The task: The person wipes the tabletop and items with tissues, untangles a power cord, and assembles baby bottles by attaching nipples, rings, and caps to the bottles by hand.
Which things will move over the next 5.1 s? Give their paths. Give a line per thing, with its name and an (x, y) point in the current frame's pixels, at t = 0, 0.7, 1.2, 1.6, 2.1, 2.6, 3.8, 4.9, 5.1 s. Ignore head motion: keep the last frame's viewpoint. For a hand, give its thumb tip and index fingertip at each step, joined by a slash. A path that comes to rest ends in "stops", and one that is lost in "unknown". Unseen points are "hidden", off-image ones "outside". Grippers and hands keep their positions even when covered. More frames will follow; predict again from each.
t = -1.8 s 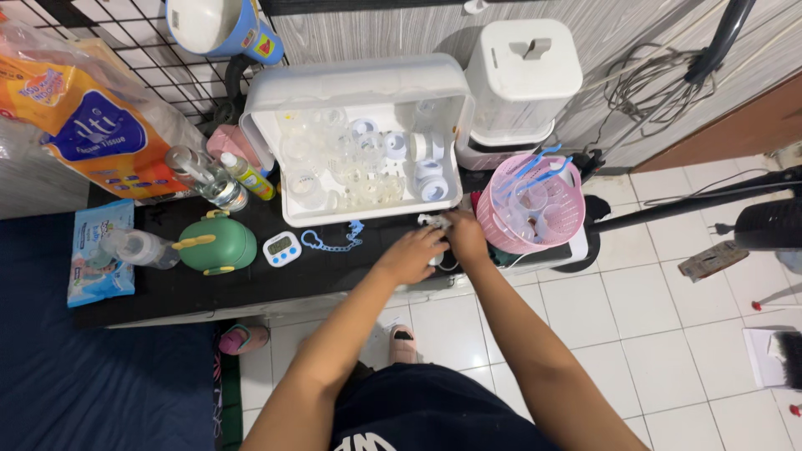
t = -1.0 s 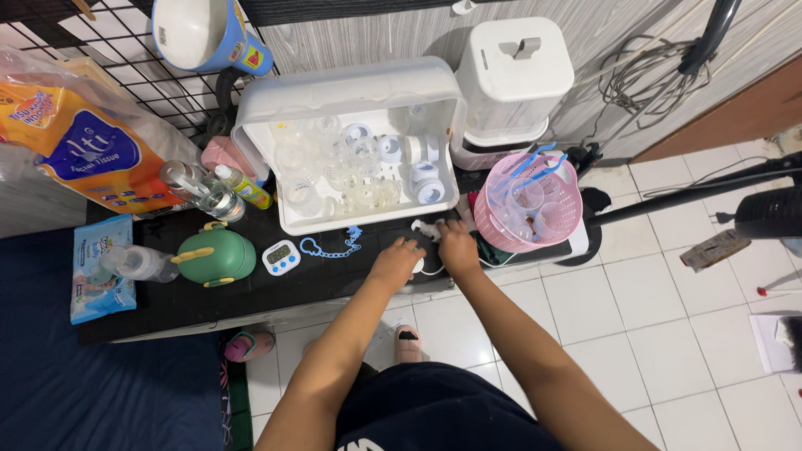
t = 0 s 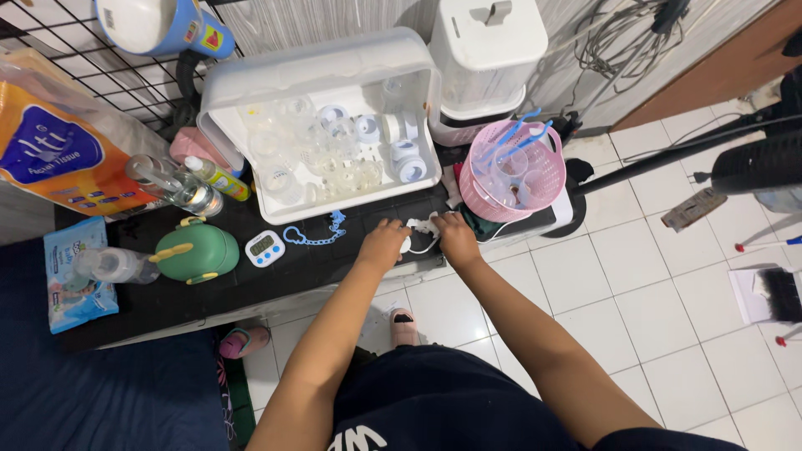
crumpled white tissue: (424, 225) (471, 252) (432, 223) (457, 249) (584, 185) (549, 190) (522, 147) (539, 160) (540, 170)
left hand: (396, 258)/(408, 233) (397, 260)/(408, 234) (391, 261)/(403, 237) (397, 252)/(408, 223) (465, 223)/(453, 198) (452, 210)/(445, 206) (467, 209)/(456, 199) (465, 201)/(458, 189) (465, 197)/(456, 184)
right hand: (445, 230)/(434, 216) (495, 249)/(481, 238) (458, 228)/(443, 216) (479, 263)/(468, 240) (577, 196)/(579, 186) (541, 199)/(536, 187) (540, 147)/(524, 136) (549, 170)/(538, 155) (540, 181)/(538, 162)

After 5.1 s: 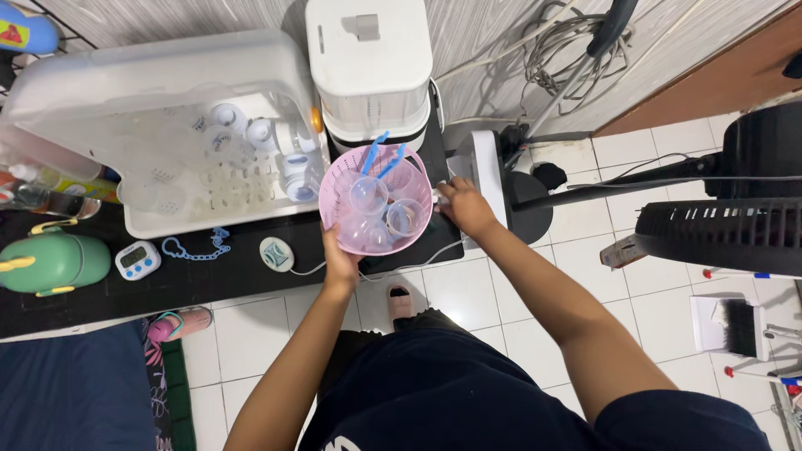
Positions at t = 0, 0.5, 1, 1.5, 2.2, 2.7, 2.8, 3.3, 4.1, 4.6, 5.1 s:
crumpled white tissue: (439, 198) (444, 208) (447, 218) (373, 287) (469, 240) (460, 251) (458, 253) (449, 263) (507, 309) stops
white power cord with oval device: (276, 254) (276, 254) (276, 254) (278, 253) (281, 252) (319, 244) (331, 240) (349, 249) (320, 227) (321, 234) (327, 236)
pink basket of clear caps and blue tongs: (375, 200) (375, 186) (392, 188) (411, 186) stops
left hand: (335, 225)/(340, 205) (336, 207)/(330, 192) (347, 192)/(346, 181) (353, 277)/(350, 262) (339, 256)/(339, 255) (381, 269)/(390, 266) (391, 268)/(399, 266) (412, 261)/(416, 257) (363, 259)/(359, 256) (347, 262)/(337, 262) (350, 259)/(342, 261)
right hand: (437, 210)/(437, 190) (452, 219)/(450, 207) (462, 227)/(456, 219) (393, 297)/(378, 291) (491, 247)/(484, 243) (497, 267)/(496, 263) (511, 273)/(510, 272) (444, 297)/(441, 266) (474, 216)/(479, 207) (607, 67)/(598, 85) outside

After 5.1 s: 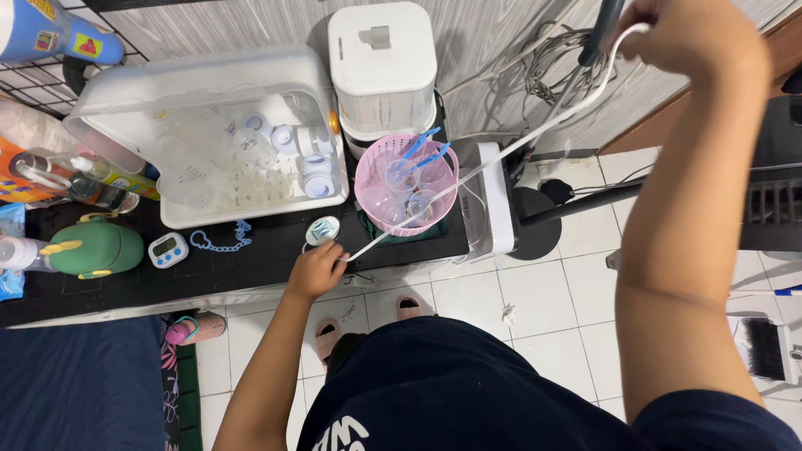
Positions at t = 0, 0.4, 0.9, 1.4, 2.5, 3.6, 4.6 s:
white power cord with oval device: (322, 231) (324, 224) (310, 223) (314, 296) (410, 192) (343, 230) (344, 229)
left hand: (345, 257)/(337, 258) (346, 247)/(327, 253) (342, 226)/(354, 213) (390, 197)/(395, 199) (362, 216)/(371, 215) (292, 258)/(279, 216) (307, 247)/(311, 209)
right hand: (650, 12)/(650, 6) (696, 92)/(685, 84) (371, 197)/(370, 178) (462, 92)/(480, 82) (408, 135)/(394, 163) (292, 256)/(280, 228) (325, 251)/(314, 230)

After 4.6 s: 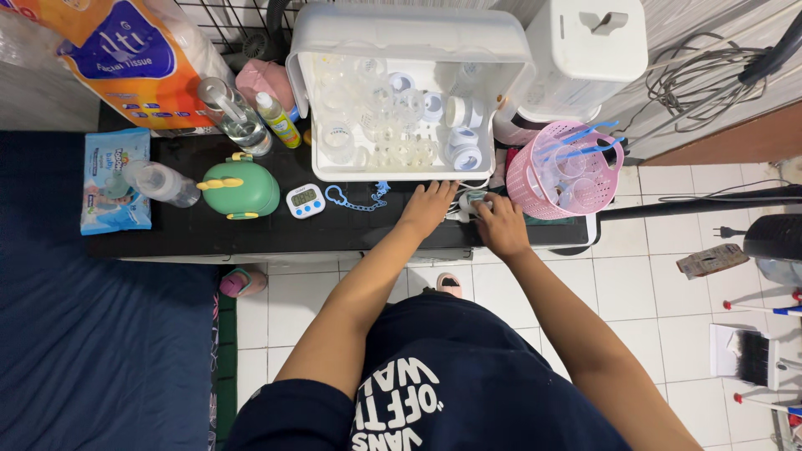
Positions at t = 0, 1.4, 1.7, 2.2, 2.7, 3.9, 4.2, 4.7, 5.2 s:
white and blue digital timer: (305, 200) (310, 196) (300, 168) stops
blue plastic pacifier chain: (357, 200) (350, 210) (354, 206) (358, 189) (339, 194) (296, 189) stops
pale blue bottle ring: hidden hidden hidden hidden hidden (421, 125) (397, 105) (351, 109) (350, 92)
left hand: (439, 219)/(455, 180) (297, 205)/(293, 184) (317, 181)/(297, 174) (315, 195)/(306, 188) (333, 207)/(323, 200) (332, 122)/(324, 105) (357, 146)/(354, 88) (372, 135)/(353, 84) (370, 125)/(348, 73)
right hand: (479, 225)/(473, 202) (379, 222)/(371, 214) (383, 213)/(377, 205) (362, 211)/(358, 208) (377, 187)/(373, 179) (422, 134)/(438, 126) (388, 103)/(381, 96) (425, 109)/(429, 109) (438, 135)/(446, 133)

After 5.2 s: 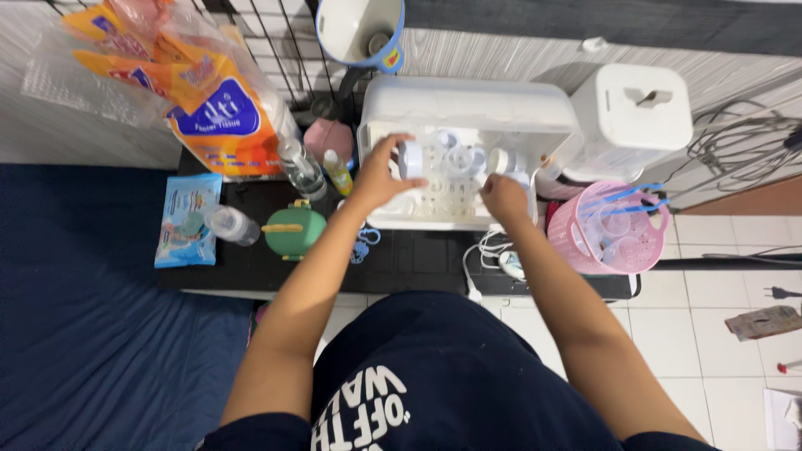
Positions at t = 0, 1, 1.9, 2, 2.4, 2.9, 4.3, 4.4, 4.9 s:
pale blue bottle ring: (410, 159) (419, 166) (445, 162) (447, 164) (451, 168) (450, 176) (419, 152) (428, 166) (442, 207)
clear silicone bottle nipple: hidden (443, 156) (459, 174) (464, 170) (469, 174) (470, 186) (436, 157) (444, 168) (457, 208)
left hand: (426, 188)/(409, 143) (419, 195)/(422, 147) (462, 188)/(450, 148) (456, 188)/(451, 150) (450, 194)/(466, 146) (448, 209)/(469, 161) (427, 156)/(429, 147) (428, 170)/(431, 156) (394, 147)/(394, 151)
right hand: (480, 193)/(488, 191) (455, 146)/(456, 148) (464, 178)/(455, 173) (465, 178)/(464, 176) (481, 178)/(487, 175) (487, 185)/(500, 178) (442, 168)/(453, 168) (449, 178)/(459, 178) (457, 215)/(466, 209)

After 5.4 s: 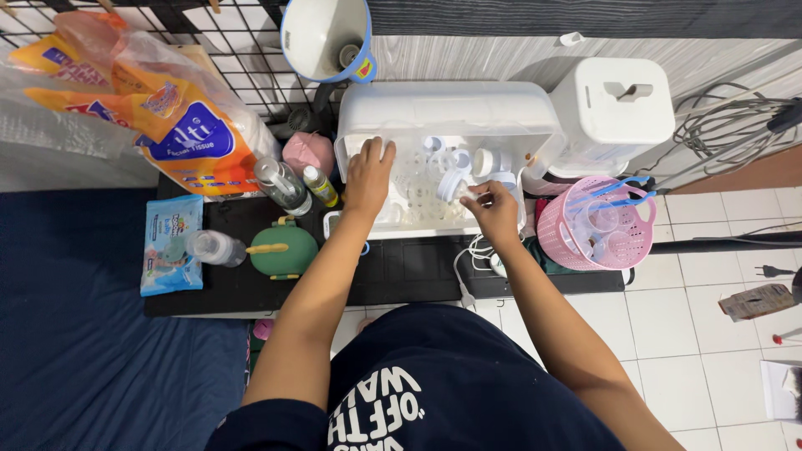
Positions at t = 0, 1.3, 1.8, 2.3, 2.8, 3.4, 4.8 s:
pale blue bottle ring: (450, 185) (460, 178) (461, 173) (445, 187) (432, 210) (462, 212) (523, 225)
clear silicone bottle nipple: (464, 192) (472, 159) (472, 156) (453, 175) (440, 196) (469, 198) (546, 217)
clear baby bottle: hidden (433, 218) (442, 218) (430, 227) (418, 245) (448, 240) (499, 235)
left hand: (385, 164)/(388, 146) (438, 209)/(447, 185) (452, 199)/(441, 186) (452, 227)/(421, 198) (438, 251)/(405, 208) (468, 248)/(441, 218) (507, 270)/(502, 206)
right hand: (461, 202)/(471, 193) (477, 196)/(466, 152) (467, 183)/(454, 151) (434, 194)/(443, 164) (418, 216)/(434, 190) (542, 188)/(552, 170) (559, 241)/(558, 190)

